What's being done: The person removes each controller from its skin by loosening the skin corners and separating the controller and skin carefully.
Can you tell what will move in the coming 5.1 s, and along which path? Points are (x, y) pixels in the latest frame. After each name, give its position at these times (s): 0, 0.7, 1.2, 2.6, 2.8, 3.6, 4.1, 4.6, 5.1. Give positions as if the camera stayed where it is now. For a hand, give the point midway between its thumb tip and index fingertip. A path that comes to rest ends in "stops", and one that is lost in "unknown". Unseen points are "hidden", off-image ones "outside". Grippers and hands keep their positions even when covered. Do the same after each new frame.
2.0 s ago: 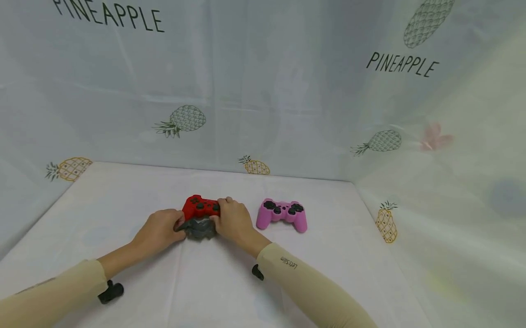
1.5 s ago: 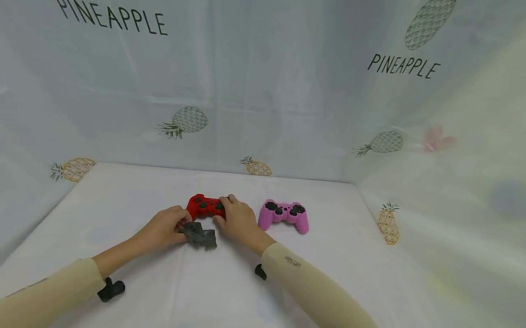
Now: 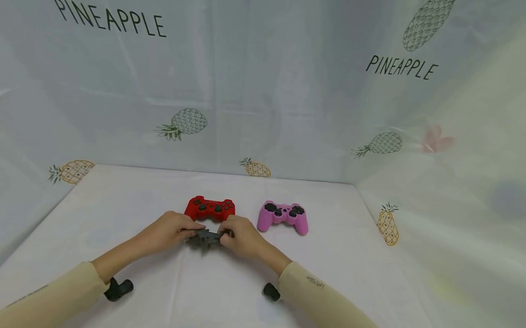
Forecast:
gray translucent controller skin: (205, 240) (206, 242) (208, 235) (212, 237) (211, 235) (208, 230) (204, 229) (204, 232) (213, 233)
left hand: (197, 235) (197, 242) (198, 236) (201, 240) (200, 238) (208, 222) (206, 218) (207, 221) (191, 233)
right hand: (222, 242) (223, 242) (218, 235) (225, 227) (225, 222) (221, 224) (228, 230) (221, 231) (231, 237)

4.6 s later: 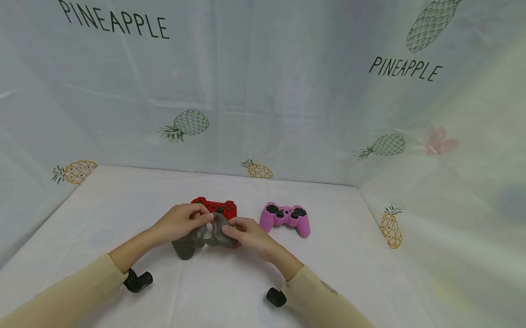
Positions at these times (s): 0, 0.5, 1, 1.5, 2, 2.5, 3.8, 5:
gray translucent controller skin: (205, 233) (214, 234) (211, 237) (177, 236) (147, 237) (144, 246) stops
red game controller: (214, 207) (214, 207) (214, 207) (214, 207) (214, 207) (214, 207) (212, 210) (173, 200)
left hand: (209, 223) (193, 234) (189, 236) (155, 230) (122, 232) (118, 239) (193, 209) (151, 199)
right hand: (222, 232) (233, 239) (232, 243) (202, 246) (171, 245) (171, 247) (229, 212) (193, 206)

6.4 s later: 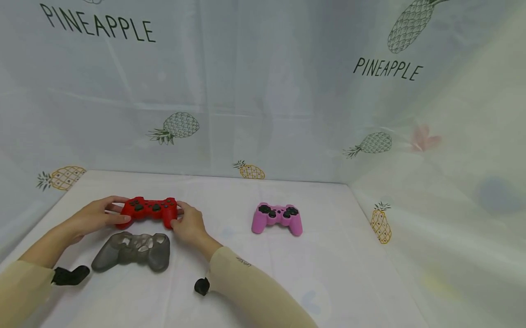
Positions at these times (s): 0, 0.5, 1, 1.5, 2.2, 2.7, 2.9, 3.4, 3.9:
black controller in pink skin: (277, 216) (277, 216) (277, 216) (277, 216) (277, 216) (277, 216) (277, 217) (260, 216) (239, 225)
left hand: (123, 211) (124, 211) (123, 206) (183, 201) (249, 214) (261, 214) (262, 213) (244, 211) (223, 221)
right hand: (171, 213) (172, 214) (184, 217) (257, 208) (302, 212) (298, 214) (297, 216) (283, 219) (264, 229)

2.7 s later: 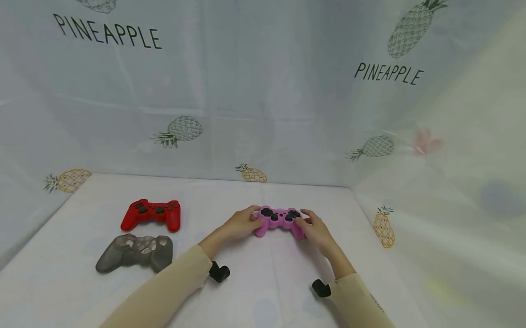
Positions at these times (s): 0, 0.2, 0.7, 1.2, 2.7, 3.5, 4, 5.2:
black controller in pink skin: (279, 219) (279, 219) (263, 218) (242, 227) (221, 240) (221, 244) (221, 243) (222, 249)
left hand: (264, 217) (264, 216) (247, 214) (226, 224) (201, 240) (203, 245) (205, 245) (208, 252)
right hand: (300, 217) (299, 219) (285, 222) (267, 232) (250, 245) (249, 248) (249, 249) (246, 256)

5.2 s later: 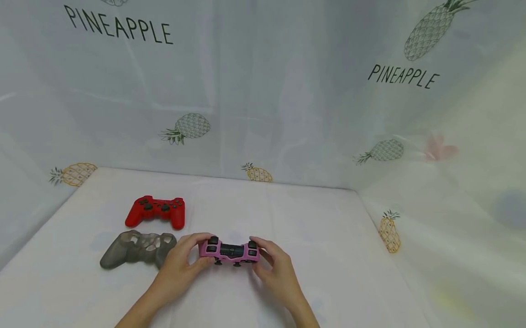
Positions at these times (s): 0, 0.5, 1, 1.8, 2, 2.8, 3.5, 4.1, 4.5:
black controller in pink skin: (231, 251) (232, 253) (230, 253) (226, 256) (228, 259) (228, 261) (227, 268) (224, 253) (217, 248)
left hand: (214, 252) (215, 255) (214, 255) (211, 250) (212, 251) (212, 253) (210, 257) (210, 253) (203, 246)
right hand: (251, 257) (249, 259) (247, 259) (242, 254) (245, 258) (245, 260) (250, 266) (248, 243) (246, 246)

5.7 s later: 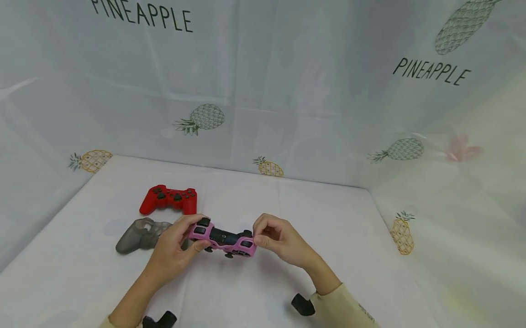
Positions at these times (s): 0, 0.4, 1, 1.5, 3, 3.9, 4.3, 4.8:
left hand: (207, 234) (208, 234) (210, 236) (216, 241) (221, 247) (213, 239) stops
right hand: (256, 245) (254, 241) (242, 244) (242, 251) (247, 255) stops

